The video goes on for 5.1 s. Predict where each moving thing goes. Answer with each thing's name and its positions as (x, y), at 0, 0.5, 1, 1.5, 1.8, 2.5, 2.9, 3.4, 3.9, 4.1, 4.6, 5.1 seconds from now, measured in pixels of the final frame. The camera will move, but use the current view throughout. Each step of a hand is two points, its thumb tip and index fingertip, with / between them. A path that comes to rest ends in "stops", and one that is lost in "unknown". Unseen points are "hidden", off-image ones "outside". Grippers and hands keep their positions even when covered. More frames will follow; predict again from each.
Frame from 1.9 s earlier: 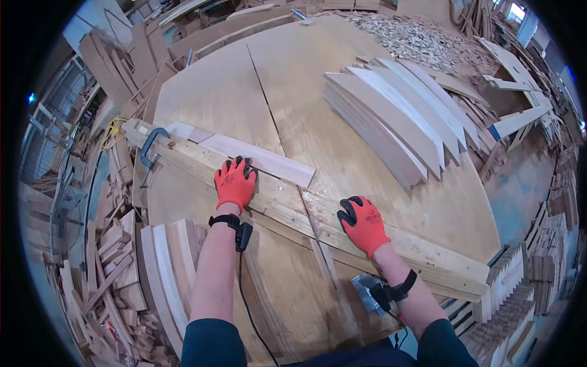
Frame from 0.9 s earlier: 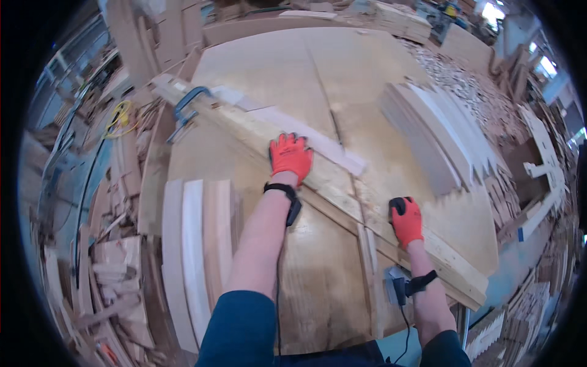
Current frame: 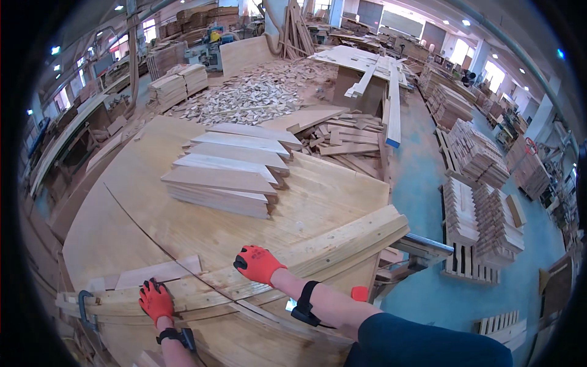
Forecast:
pale pinkish wooden plank: (165, 278) (160, 273) (159, 270) (155, 259) (148, 251) (129, 254) (134, 250) (175, 174) (220, 139) (229, 145) (231, 147) (236, 151)
plywood sliding saw table with angled fence: (206, 243) (216, 254) (211, 261) (205, 265) (198, 254) stops
right hand: (238, 266)/(243, 263) (235, 271)/(239, 267) (229, 277)/(234, 269) (209, 249)/(207, 234) (185, 249)/(188, 236) (161, 256)/(155, 239) (166, 252)/(158, 242) (212, 178)/(204, 161) (233, 180)/(234, 146) (225, 183)/(226, 154) (216, 172)/(216, 147) (187, 218)/(185, 192)

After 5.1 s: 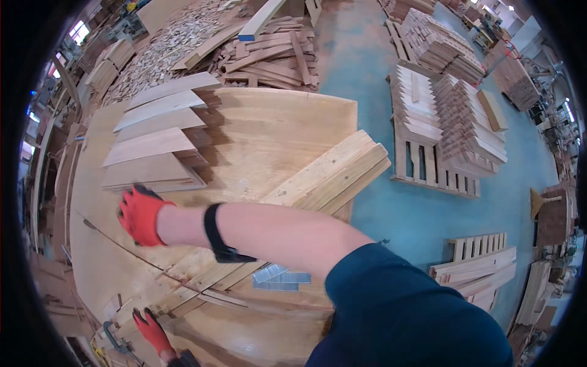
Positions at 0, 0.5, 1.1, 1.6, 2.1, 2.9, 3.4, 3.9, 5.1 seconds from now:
whitish wooden plank: hidden outside outside outside (141, 289) (188, 239) (192, 244) (209, 247) (226, 269)
plywood sliding saw table with angled fence: (188, 239) (188, 239) (188, 239) (188, 239) (188, 239) (188, 239) (178, 231) (174, 222) (187, 229)
left hand: (146, 314)/(135, 311) outside outside outside (160, 314)/(154, 310) (193, 321)/(181, 328) (185, 318)/(173, 324) (192, 315)/(179, 321) (210, 327)/(196, 332)
right hand: (144, 243)/(132, 218) (231, 291)/(219, 281) (236, 283)/(223, 276) (220, 313)/(207, 294) (195, 267)/(162, 241) (209, 226)/(199, 215) (209, 230)/(199, 216) (221, 237)/(211, 220) (228, 255)/(219, 236)

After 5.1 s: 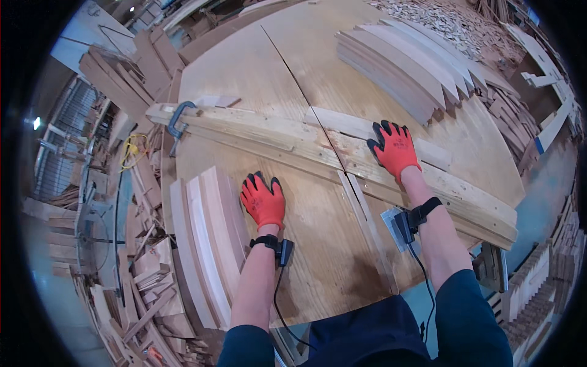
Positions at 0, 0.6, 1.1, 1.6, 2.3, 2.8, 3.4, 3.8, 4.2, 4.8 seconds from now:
whitish wooden plank: (382, 134) (381, 124) (371, 123) (388, 120) (398, 134) (347, 119) (279, 117) (274, 114) (272, 106) (253, 82)
plywood sliding saw table with angled fence: (321, 124) (322, 144) (335, 166) (313, 141) (313, 141) (313, 141) (313, 141) (313, 141) (307, 134) (296, 112)
left hand: (274, 182)/(255, 174) (269, 185)/(250, 175) (269, 191)/(256, 179) (300, 145)/(284, 131) (375, 175)/(384, 157) (328, 140)/(314, 118) (280, 137)/(273, 125) (276, 130)/(269, 122) (268, 116)/(261, 110) (255, 89)/(251, 86)
right hand: (372, 143)/(379, 125) (372, 137)/(378, 117) (384, 135)/(375, 115) (400, 140)/(398, 123) (444, 166)/(448, 145) (393, 147)/(394, 127) (336, 130)/(331, 117) (330, 131)/(327, 117) (343, 127)/(342, 119) (321, 91)/(324, 88)

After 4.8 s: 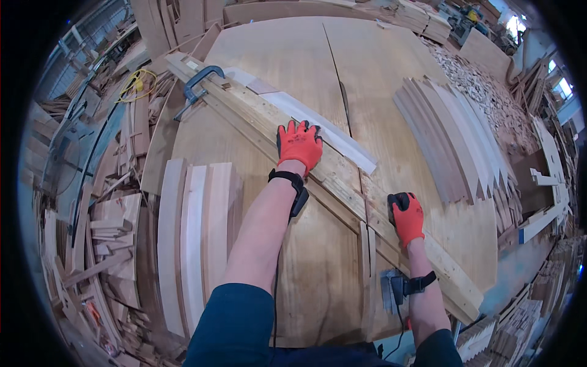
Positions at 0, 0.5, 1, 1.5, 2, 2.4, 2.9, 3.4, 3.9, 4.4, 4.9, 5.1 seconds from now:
whitish wooden plank: (319, 128) (318, 94) (321, 90) (321, 97) (332, 113) (326, 102) (332, 86) (327, 92) (381, 97) (480, 118) stops
grey-brown wooden plank: (170, 246) (170, 246) (170, 246) (170, 246) (170, 246) (170, 246) (170, 246) (179, 207) (165, 187) (220, 157) (346, 165) (406, 165)
plywood sliding saw table with angled fence: (335, 161) (335, 134) (354, 118) (356, 121) (341, 147) (344, 147) (344, 141) stops
left hand: (317, 140)/(311, 127) (318, 105)/(314, 96) (318, 104)/(312, 93) (315, 109)/(309, 97) (323, 121)/(316, 107) (329, 120)/(321, 108) (306, 125)/(290, 100) (193, 203)/(165, 183) (175, 199)/(158, 178) (241, 175)/(234, 128) (374, 195)/(396, 166) (364, 173)/(369, 138)
right hand: (393, 205)/(397, 201) (389, 158)/(396, 155) (385, 150)/(390, 154) (380, 157)/(386, 161) (390, 175)/(398, 169) (388, 144)/(397, 141) (389, 99)/(390, 89) (355, 128)/(360, 110) (387, 130)/(401, 111) (483, 157)/(486, 147) (389, 207)/(400, 169) (415, 196)/(427, 170)

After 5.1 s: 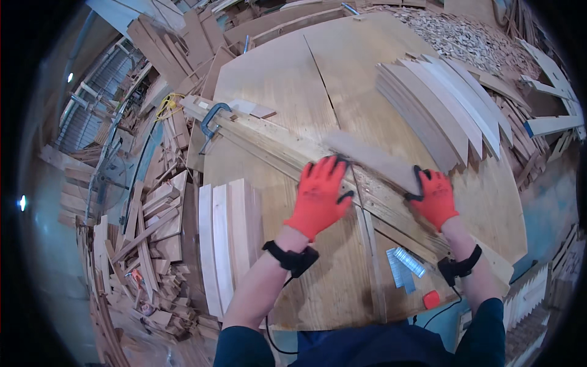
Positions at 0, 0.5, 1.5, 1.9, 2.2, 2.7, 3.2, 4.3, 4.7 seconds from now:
grey-brown wooden plank: (399, 172) (404, 179) (372, 130) (363, 115) (355, 110) (358, 99) (357, 117) (392, 182) (400, 195)
plywood sliding saw table with angled fence: (344, 161) (343, 161) (326, 132) (324, 121) (318, 118) (330, 100) (327, 104) (341, 170) (341, 170)
left hand: (346, 198)/(341, 167) (299, 203)/(285, 188) (290, 157)/(278, 146) (288, 141)/(275, 132) (284, 134)/(273, 126) (284, 126)/(274, 119) (285, 144)/(274, 137) (323, 176)/(308, 163) (344, 198)/(340, 180)
right hand: (410, 202)/(418, 172) (404, 189)/(407, 170) (375, 137)/(380, 125) (362, 126)/(370, 112) (354, 119)/(363, 107) (344, 107)/(355, 96) (345, 124)/(357, 113) (397, 208)/(410, 188) (416, 234)/(438, 217)

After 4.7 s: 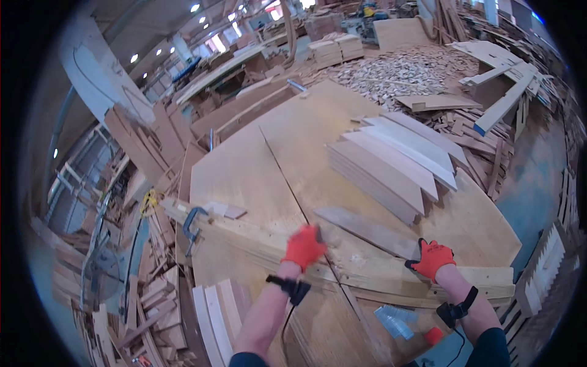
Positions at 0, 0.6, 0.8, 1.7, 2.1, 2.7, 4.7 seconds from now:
grey-brown wooden plank: (381, 236) (360, 236) (333, 233) (281, 224) (282, 220) (275, 204) (282, 245)
plywood sliding saw table with angled fence: (321, 225) (321, 225) (321, 225) (321, 225) (321, 225) (302, 217) (314, 252)
left hand: (327, 256)/(320, 241) (337, 252)/(326, 223) (308, 263)/(297, 243) (291, 240)/(283, 229) (282, 234)/(274, 224) (276, 216)/(268, 207) (287, 259)/(278, 248)
right hand: (409, 266)/(426, 241) (396, 260)/(407, 233) (373, 251)/(381, 225) (336, 237)/(332, 221) (336, 240)/(336, 226) (339, 235)/(339, 226) (341, 286)/(346, 278)

